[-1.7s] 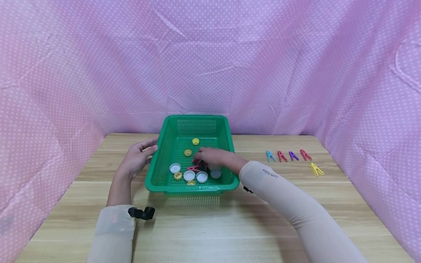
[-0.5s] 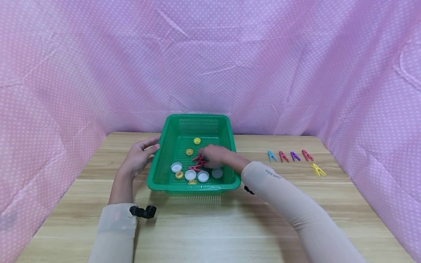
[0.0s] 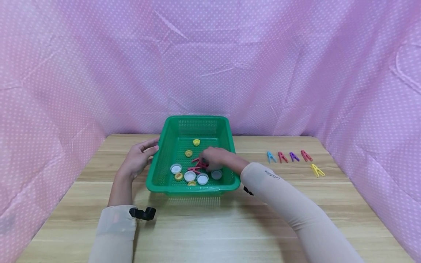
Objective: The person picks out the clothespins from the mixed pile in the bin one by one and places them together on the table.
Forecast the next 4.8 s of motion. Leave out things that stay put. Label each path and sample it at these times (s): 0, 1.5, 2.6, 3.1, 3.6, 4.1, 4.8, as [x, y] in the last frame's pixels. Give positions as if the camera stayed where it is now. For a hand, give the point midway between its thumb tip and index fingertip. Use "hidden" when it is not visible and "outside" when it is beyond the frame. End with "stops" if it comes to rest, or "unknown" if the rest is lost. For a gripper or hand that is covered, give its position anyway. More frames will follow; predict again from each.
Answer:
red clothespin: [203, 164] [197, 159] [225, 142] [250, 141] [267, 143] [286, 144] [302, 154]
right hand: [202, 169] [193, 163] [223, 145] [248, 144] [265, 144] [285, 146] [301, 157]

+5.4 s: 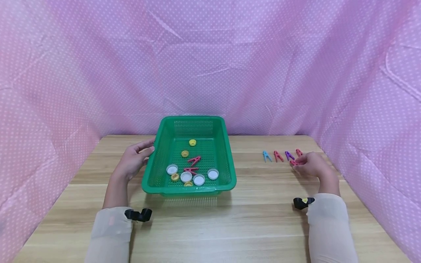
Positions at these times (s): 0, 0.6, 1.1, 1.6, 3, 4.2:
right hand: [295, 167] [296, 170] [295, 171] [296, 172] [272, 152] [224, 146]

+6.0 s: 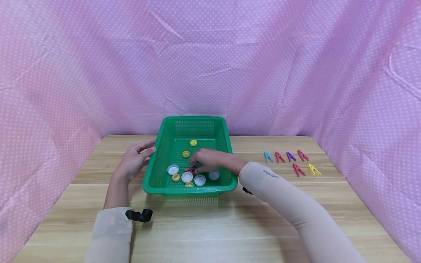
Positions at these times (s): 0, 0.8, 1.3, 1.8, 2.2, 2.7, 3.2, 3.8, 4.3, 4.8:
red clothespin: [191, 170] [191, 170] [195, 168] [196, 169] [197, 169] [196, 169] [195, 166] [195, 160] [202, 151] [216, 144]
right hand: [189, 171] [189, 174] [193, 173] [192, 173] [194, 174] [193, 173] [192, 169] [191, 164] [198, 154] [213, 147]

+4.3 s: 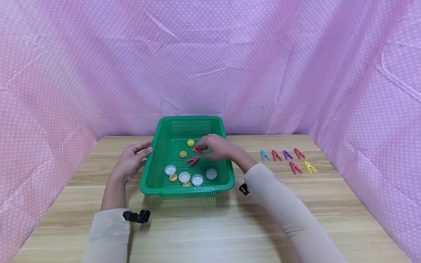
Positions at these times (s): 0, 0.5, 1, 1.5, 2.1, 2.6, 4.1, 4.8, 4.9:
red clothespin: [199, 150] [213, 143] [230, 140] [249, 142] [265, 144] [276, 146] [282, 166] stops
right hand: [195, 154] [210, 146] [226, 143] [246, 145] [263, 146] [274, 148] [280, 170] stops

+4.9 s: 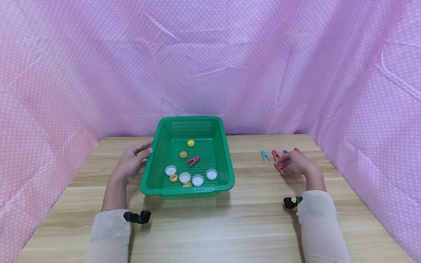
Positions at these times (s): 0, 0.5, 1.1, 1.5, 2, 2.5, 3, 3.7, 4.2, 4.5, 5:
right hand: [280, 171] [280, 171] [281, 170] [281, 171] [282, 171] [281, 161] [271, 154] [246, 146] [225, 141] [212, 142] [197, 151]

